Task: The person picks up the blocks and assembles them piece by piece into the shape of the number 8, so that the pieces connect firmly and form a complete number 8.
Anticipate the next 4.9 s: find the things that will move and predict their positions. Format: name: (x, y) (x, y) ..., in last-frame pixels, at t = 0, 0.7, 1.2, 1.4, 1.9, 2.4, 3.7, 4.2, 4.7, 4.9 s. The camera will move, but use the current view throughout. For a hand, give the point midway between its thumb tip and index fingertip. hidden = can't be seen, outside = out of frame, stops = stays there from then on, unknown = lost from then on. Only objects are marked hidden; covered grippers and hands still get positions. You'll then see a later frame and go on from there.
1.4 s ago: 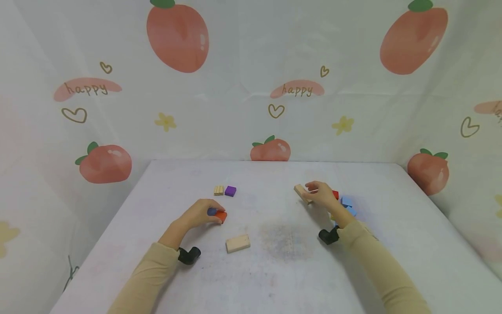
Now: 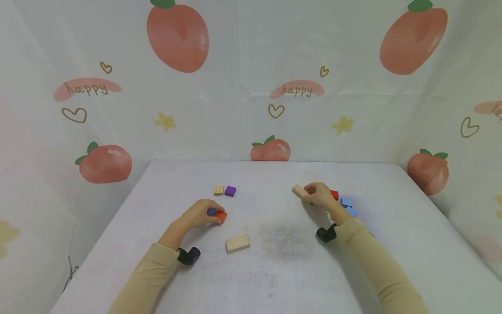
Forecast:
long natural wood block: (300, 193) (290, 198) (281, 205) (279, 208) stops
orange square block: (221, 216) (221, 216) (221, 216) (221, 216) (221, 216) (221, 216) (226, 209) (237, 203) (247, 201) (250, 200)
left hand: (219, 218) (219, 219) (219, 219) (219, 219) (220, 219) (219, 219) (225, 212) (236, 205) (246, 202) (249, 202)
right hand: (302, 194) (291, 198) (282, 206) (280, 208) stops

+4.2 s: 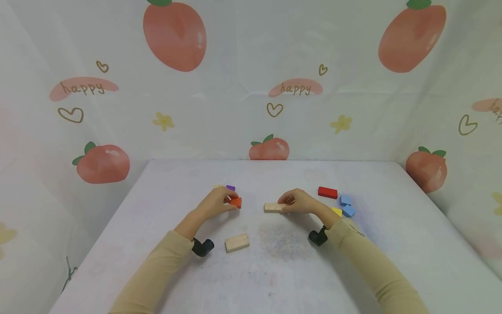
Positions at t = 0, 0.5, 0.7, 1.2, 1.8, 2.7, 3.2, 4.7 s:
orange square block: (236, 202) (246, 200) (249, 199) (255, 198) (257, 198) stops
left hand: (235, 205) (245, 202) (248, 201) (255, 201) (257, 199) (259, 200) (260, 200) (252, 192)

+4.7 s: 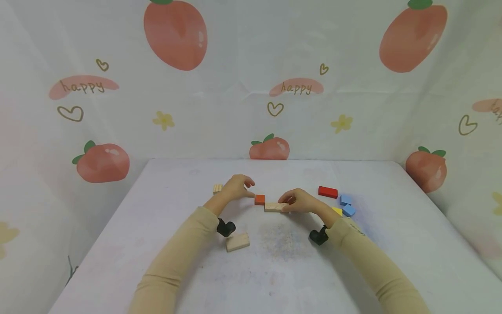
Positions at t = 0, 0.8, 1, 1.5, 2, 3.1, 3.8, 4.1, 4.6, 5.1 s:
purple square block: (229, 189) (229, 189) (229, 189) (230, 189) (230, 190) (247, 202) (250, 209) (254, 211) (259, 214) (260, 215)
left hand: (252, 192) (230, 187) (229, 189) (227, 190) (227, 191) (244, 205) (248, 211) (252, 214) (257, 217) (258, 218)

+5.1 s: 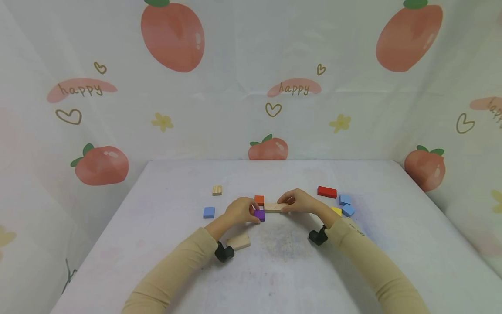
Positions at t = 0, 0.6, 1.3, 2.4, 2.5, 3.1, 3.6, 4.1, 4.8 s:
yellow square block: (337, 211) (337, 211) (337, 211) (337, 211) (337, 211) (337, 211) (334, 212) (332, 210) (315, 204)
right hand: (278, 208) (278, 208) (277, 208) (309, 201) (314, 203) (330, 210) (330, 213) (328, 210) (311, 204)

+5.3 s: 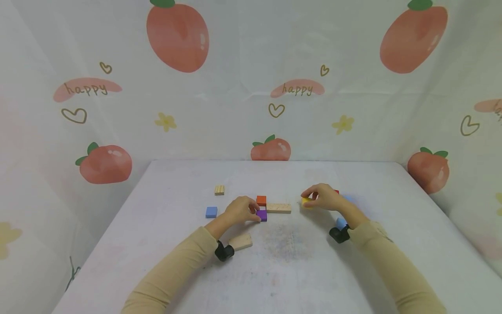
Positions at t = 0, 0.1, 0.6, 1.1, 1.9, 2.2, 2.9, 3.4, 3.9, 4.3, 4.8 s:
yellow square block: (307, 202) (305, 202) (300, 200) (296, 200) stops
right hand: (302, 203) (300, 202) (295, 201) (291, 200) (288, 201) (289, 202) (290, 202) (290, 202) (289, 202) (290, 200) (297, 201)

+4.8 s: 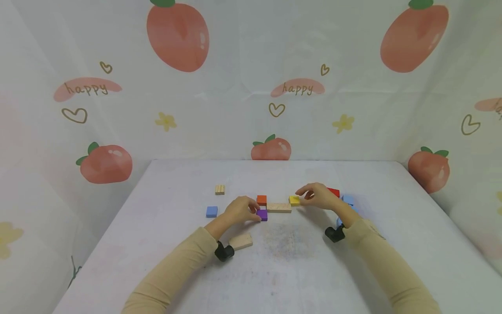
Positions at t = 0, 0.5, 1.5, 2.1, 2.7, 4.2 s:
light blue square block: (340, 222) (340, 222) (340, 222) (342, 224) (326, 221) (301, 217)
right hand: (297, 200) (314, 204) (338, 221) (337, 225) (323, 221) (296, 217)

